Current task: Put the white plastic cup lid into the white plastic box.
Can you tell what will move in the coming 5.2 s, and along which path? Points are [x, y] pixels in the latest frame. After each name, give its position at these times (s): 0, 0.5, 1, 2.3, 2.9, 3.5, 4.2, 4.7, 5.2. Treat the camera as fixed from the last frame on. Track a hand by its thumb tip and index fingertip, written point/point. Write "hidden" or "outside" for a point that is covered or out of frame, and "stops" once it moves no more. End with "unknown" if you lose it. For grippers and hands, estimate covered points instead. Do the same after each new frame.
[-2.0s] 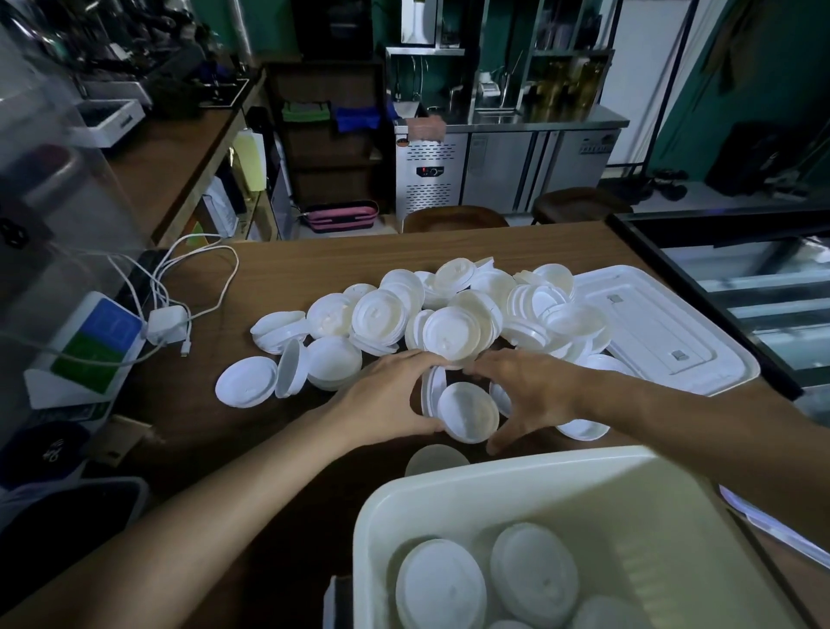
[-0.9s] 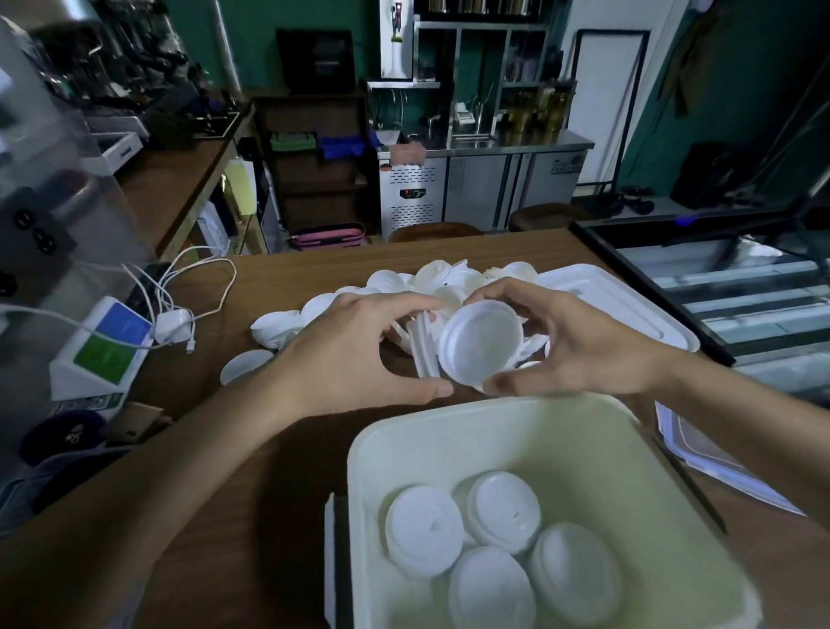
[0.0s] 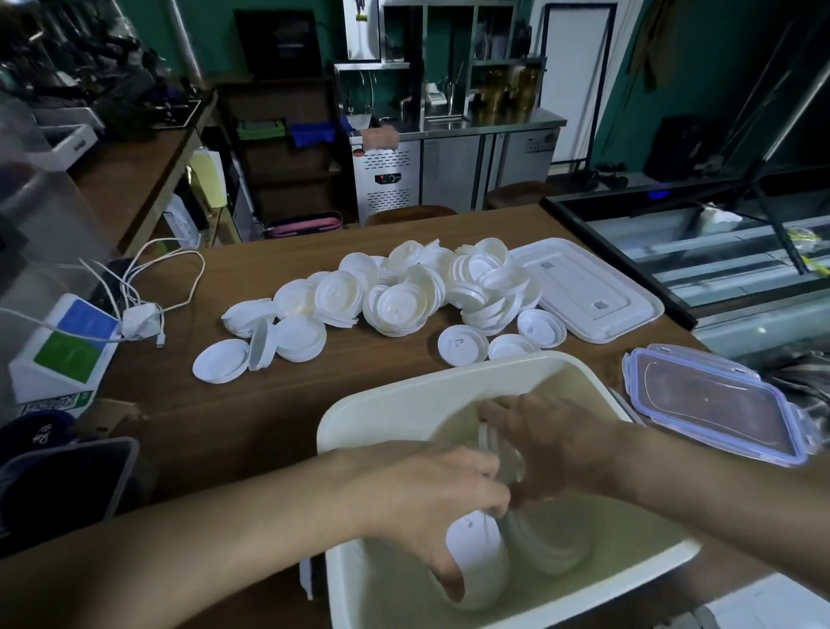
small stack of white cup lids: [475, 547] [469, 559] [465, 564] [458, 570] [458, 552] stops
small stack of white cup lids: [501, 454] [498, 459] [483, 468] [483, 475] [476, 478] stops
small stack of white cup lids: [398, 306] [398, 306] [398, 306] [398, 306] [398, 306] [398, 306] [410, 303] [402, 282] [414, 272]
small stack of white cup lids: [423, 288] [423, 288] [423, 288] [423, 288] [423, 288] [423, 288] [428, 291] [428, 275] [438, 265]
left hand: [466, 587]/[498, 509] [451, 563]/[476, 511] [451, 563]/[482, 524] [439, 555]/[454, 521] [461, 521]/[470, 484] [388, 328]/[388, 308] [425, 320]/[404, 292] [424, 298]/[406, 261] [433, 280]/[418, 247]
right hand: [500, 502]/[484, 421] [500, 505]/[492, 425] [487, 507]/[462, 416] [489, 491]/[464, 439] [492, 458]/[467, 405] [448, 329]/[438, 299] [436, 315]/[417, 264] [425, 304]/[419, 254] [435, 308]/[422, 237]

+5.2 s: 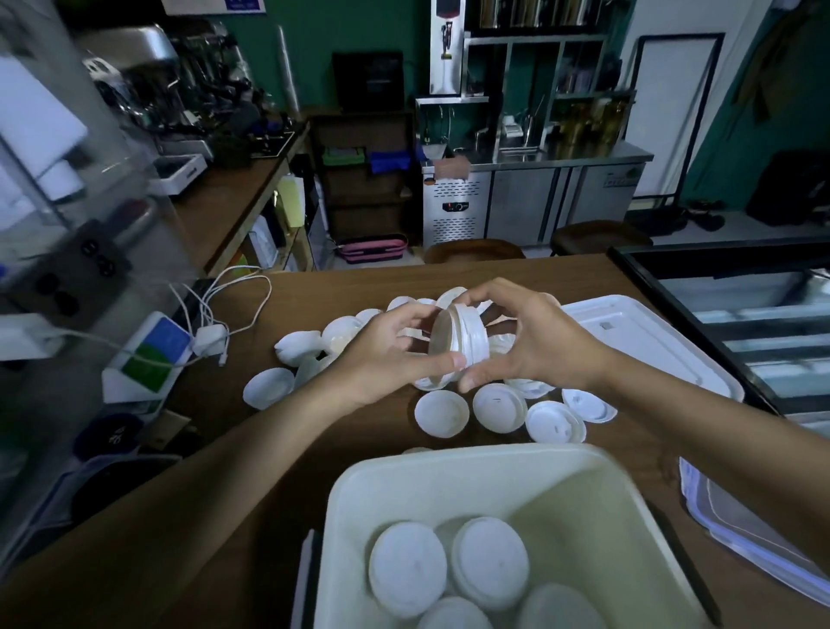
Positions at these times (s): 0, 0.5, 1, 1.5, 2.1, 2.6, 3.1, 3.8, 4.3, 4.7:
small stack of white cup lids: [446, 342] [475, 396] [441, 560] [429, 573] [417, 573] [416, 574] [420, 578] [415, 546] stops
small stack of white cup lids: [471, 338] [506, 392] [523, 522] [481, 554] [483, 555] [480, 559] [483, 561] [492, 551] stops
left hand: [461, 359]/[454, 315] [485, 407]/[469, 364] [443, 607]/[470, 518] [409, 601]/[435, 530] [393, 587]/[404, 535] [397, 592]/[401, 539] [403, 591]/[408, 541] [474, 455]/[469, 422] [460, 444]/[439, 401] [448, 437]/[436, 404]
right hand: [461, 385]/[459, 308] [492, 450]/[480, 359] [537, 606]/[489, 483] [474, 597]/[459, 485] [487, 582]/[467, 507] [489, 577]/[467, 518] [493, 575]/[477, 515] [513, 427]/[504, 394] [499, 435]/[481, 370] [490, 428]/[472, 377]

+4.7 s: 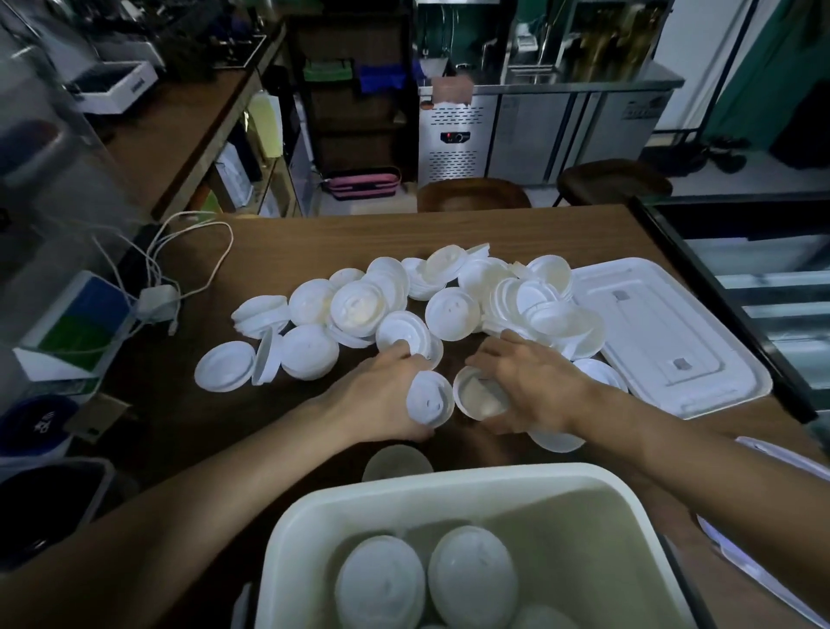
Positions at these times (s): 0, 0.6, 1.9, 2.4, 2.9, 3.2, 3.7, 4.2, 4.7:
small stack of white cup lids: [429, 398] [435, 415] outside outside outside stops
small stack of white cup lids: [481, 393] [510, 442] outside outside outside outside stops
small stack of white cup lids: [397, 466] [397, 466] [397, 466] [397, 466] [397, 466] [397, 466] [397, 466] [397, 466] [404, 431]
small stack of white cup lids: [556, 434] [556, 434] [556, 434] [556, 434] [556, 434] [556, 434] [556, 434] [553, 421] [528, 421]
left hand: [432, 434]/[419, 395] [447, 508]/[476, 366] outside outside outside outside [440, 435]/[444, 420] [386, 476]/[427, 431] [400, 412]/[410, 400]
right hand: [481, 423]/[464, 361] [515, 523]/[474, 403] outside/[513, 608] outside/[507, 624] outside/[504, 628] outside/[495, 585] [539, 449]/[535, 414] [548, 451]/[524, 382] [519, 454]/[500, 383]

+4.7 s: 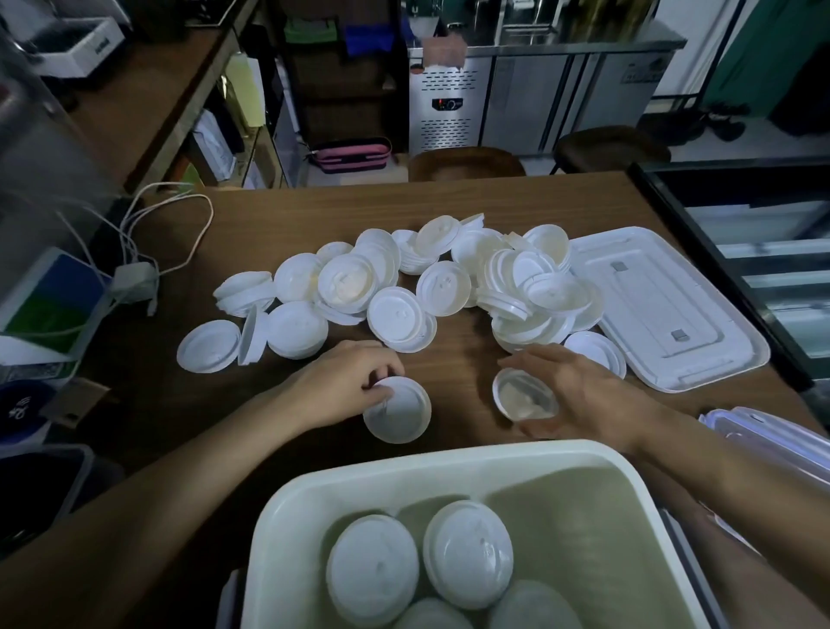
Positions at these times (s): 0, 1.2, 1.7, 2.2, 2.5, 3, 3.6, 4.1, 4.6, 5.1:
small stack of white cup lids: [397, 409] [420, 489] outside outside outside outside outside stops
small stack of white cup lids: [524, 396] [493, 441] [570, 570] outside outside [516, 628] [534, 607] stops
left hand: [393, 389]/[403, 377] [467, 591]/[443, 404] outside outside/[478, 615] outside outside/[438, 618] outside/[482, 580] [503, 450]/[496, 415] [531, 317]/[469, 313] [529, 321]/[500, 313]
right hand: [515, 430]/[495, 358] [507, 547]/[498, 403] outside/[531, 547] outside/[498, 570] outside/[496, 606] outside/[501, 599] outside/[499, 581] [594, 464]/[588, 418] [564, 338]/[600, 266] [529, 325]/[554, 271]

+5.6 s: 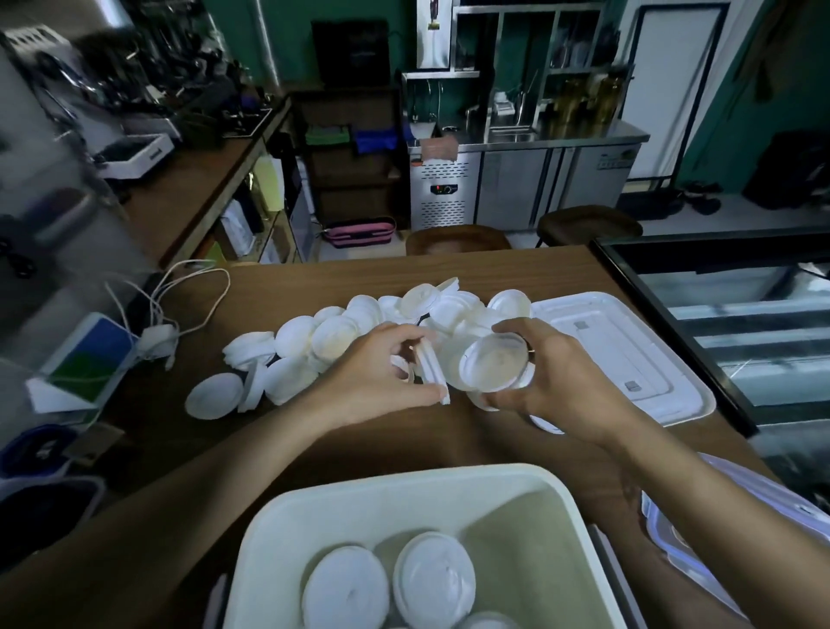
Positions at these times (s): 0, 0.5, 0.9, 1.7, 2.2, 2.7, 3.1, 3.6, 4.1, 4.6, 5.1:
small stack of white cup lids: [431, 370] [409, 495] [360, 601] [364, 607] [352, 613] [349, 584] stops
small stack of white cup lids: [493, 362] [457, 458] [438, 576] [435, 583] [441, 572] stops
small stack of white cup lids: hidden [464, 362] [464, 362] [464, 362] [464, 362] [464, 362] [468, 359] [412, 357] [410, 376] [388, 442] [385, 624]
small stack of white cup lids: hidden hidden hidden hidden hidden hidden [514, 360] [475, 352] [477, 345] [471, 392] [461, 521]
left hand: [446, 393]/[442, 337] [422, 547]/[429, 450] outside/[382, 553] [341, 605]/[346, 572] [371, 595]/[364, 551] [439, 410]/[447, 352] [470, 390]/[475, 324] [417, 384]/[414, 334] [412, 423]/[411, 317] [400, 512]/[390, 390] outside/[405, 604]
right hand: [480, 401]/[492, 327] [445, 542]/[441, 430] outside/[432, 529] [434, 613]/[416, 542] [425, 603]/[410, 509] [487, 401]/[488, 344] [497, 376]/[498, 328] [460, 369]/[477, 319] [459, 387]/[478, 327] [451, 461]/[461, 381] outside/[430, 508]

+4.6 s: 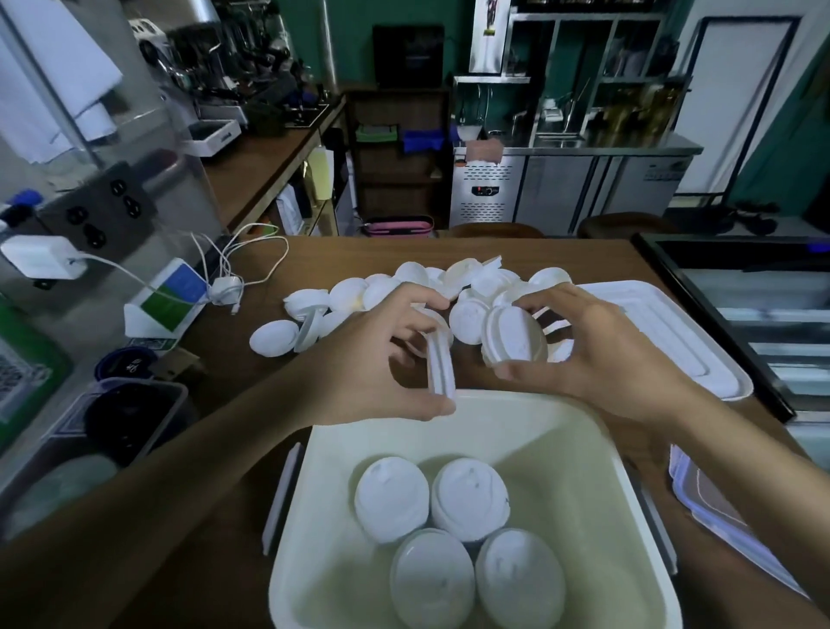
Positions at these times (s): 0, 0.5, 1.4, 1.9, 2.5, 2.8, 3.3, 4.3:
small stack of white cup lids: [440, 362] [424, 521] [437, 583] [442, 595] [447, 613] [438, 597] stops
small stack of white cup lids: [514, 338] [495, 452] [470, 496] [470, 505] [474, 518] stops
small stack of white cup lids: hidden hidden hidden hidden [491, 400] [491, 400] [491, 400] [472, 393]
left hand: [452, 406]/[450, 307] [422, 564]/[450, 487] [420, 591]/[434, 552] [426, 597]/[434, 576] [439, 626]/[439, 578] [456, 596]/[454, 531] [463, 371]/[464, 359] [464, 412]/[486, 368]
right hand: [499, 373]/[510, 312] [491, 509]/[475, 417] [474, 537]/[460, 469] [469, 528]/[468, 487] [479, 546]/[483, 514] [477, 526]/[470, 462] [533, 376]/[521, 341] [484, 362]/[504, 312]

